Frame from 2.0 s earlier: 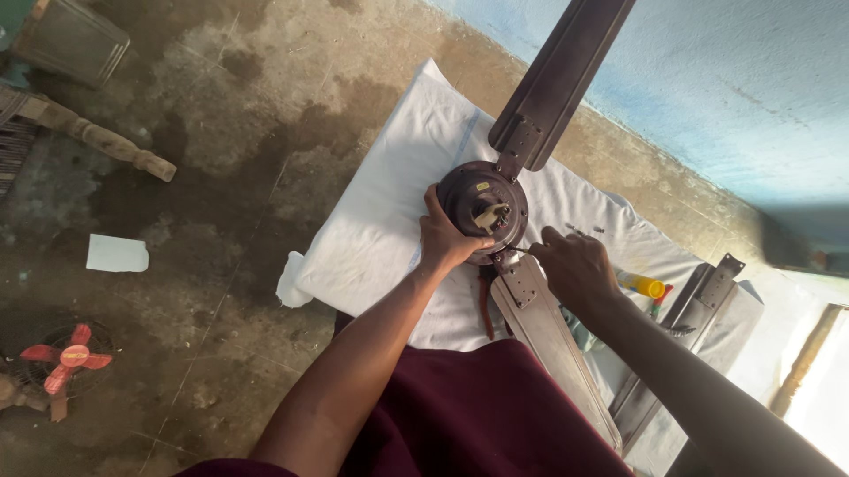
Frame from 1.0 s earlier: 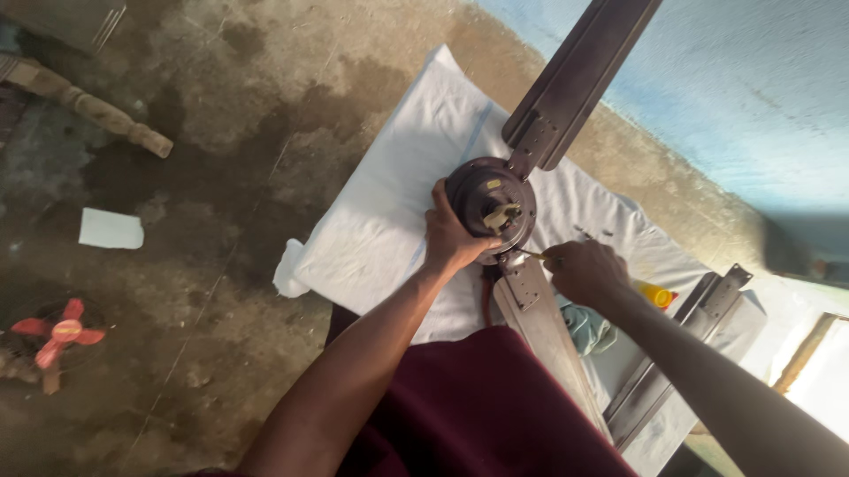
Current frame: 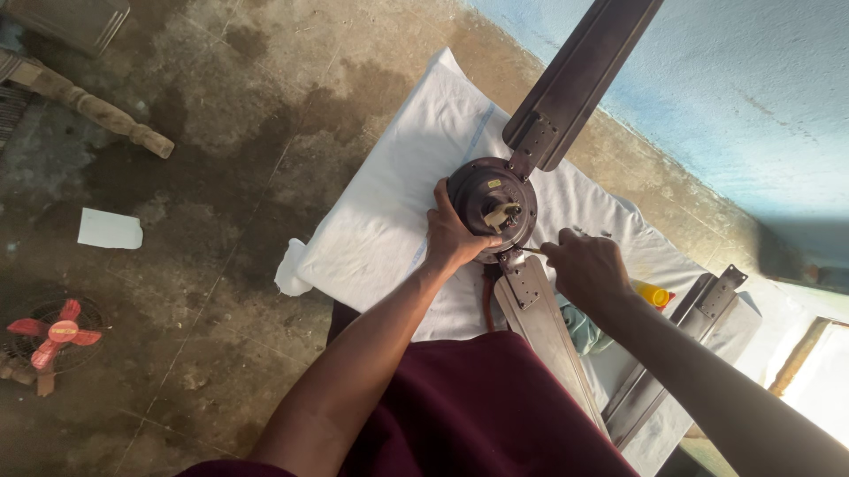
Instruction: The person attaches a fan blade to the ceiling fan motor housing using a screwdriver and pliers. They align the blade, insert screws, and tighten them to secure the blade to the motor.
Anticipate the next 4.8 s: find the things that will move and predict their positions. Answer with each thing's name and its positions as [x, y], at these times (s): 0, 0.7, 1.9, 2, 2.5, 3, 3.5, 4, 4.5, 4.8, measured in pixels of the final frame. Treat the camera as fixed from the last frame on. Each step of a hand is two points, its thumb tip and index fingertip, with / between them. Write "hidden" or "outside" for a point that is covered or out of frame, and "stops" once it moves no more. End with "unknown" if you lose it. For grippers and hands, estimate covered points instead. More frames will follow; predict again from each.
screwdriver with yellow-green handle: [543, 252] [545, 255] [538, 271] [541, 281] [538, 275] [534, 274] [531, 272] [529, 269] [524, 272] [526, 277]
right hand: [556, 263]/[549, 257] [564, 274]/[549, 253] [542, 279]/[548, 276] [536, 287]/[550, 277] [547, 276]/[537, 271] [554, 275]/[531, 263] [546, 286]/[536, 275] [523, 274]/[545, 273] [529, 277]/[538, 280] [528, 288]/[541, 256]

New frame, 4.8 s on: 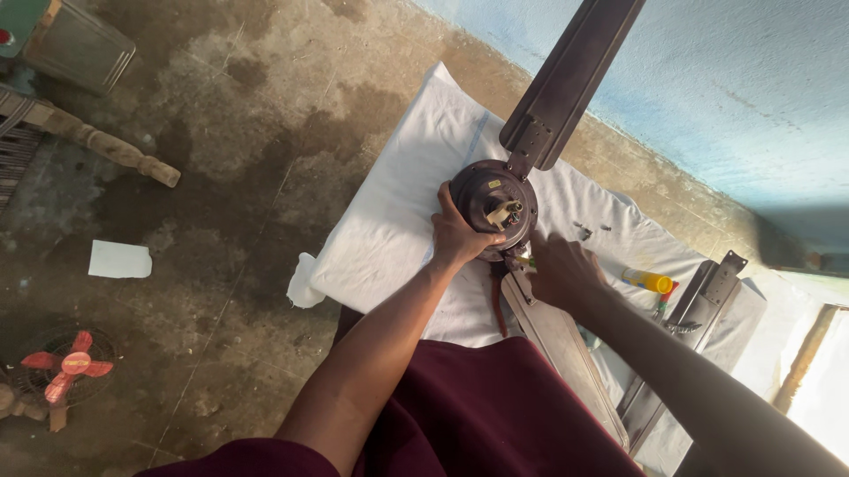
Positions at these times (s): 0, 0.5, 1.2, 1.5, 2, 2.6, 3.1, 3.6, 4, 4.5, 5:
right hand: [532, 273]/[541, 242] [521, 262]/[540, 237] [543, 263]/[545, 262] [544, 267]/[541, 262] [541, 268]/[522, 259] [533, 282]/[523, 255] [516, 267]/[520, 265] [523, 258]/[523, 258] [540, 273]/[527, 255] [527, 255]/[523, 254] [528, 262]/[525, 253]

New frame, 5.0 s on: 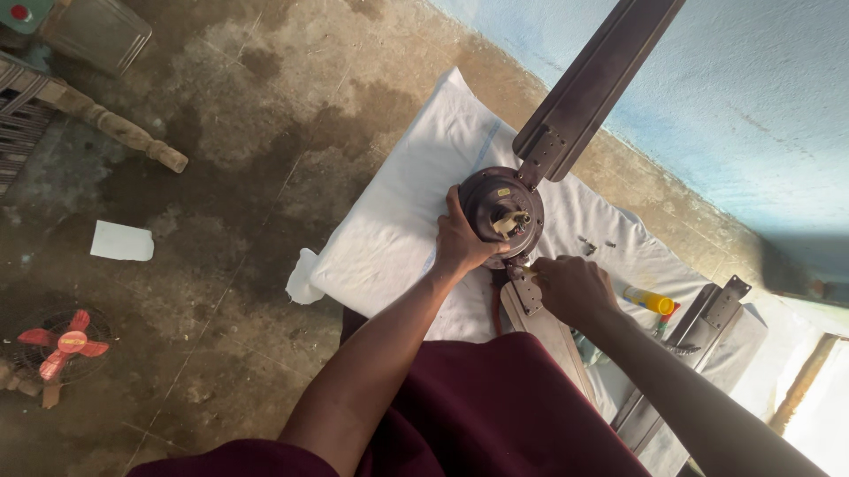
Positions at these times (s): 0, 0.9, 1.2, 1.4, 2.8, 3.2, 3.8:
screwdriver with yellow-green handle: [532, 273] [526, 272] [525, 272] [525, 271] [523, 270] [529, 261] [575, 236]
left hand: [507, 247]/[455, 185] [505, 249]/[453, 186] [506, 248]/[454, 185] [506, 248]/[454, 185] [503, 245]/[452, 182] [504, 247]/[452, 187] [512, 253]/[473, 171]
right hand: [536, 281]/[533, 271] [531, 280]/[530, 280] [529, 278]/[526, 279] [529, 278]/[525, 277] [535, 278]/[531, 276] [532, 265]/[530, 264] [571, 236]/[576, 234]

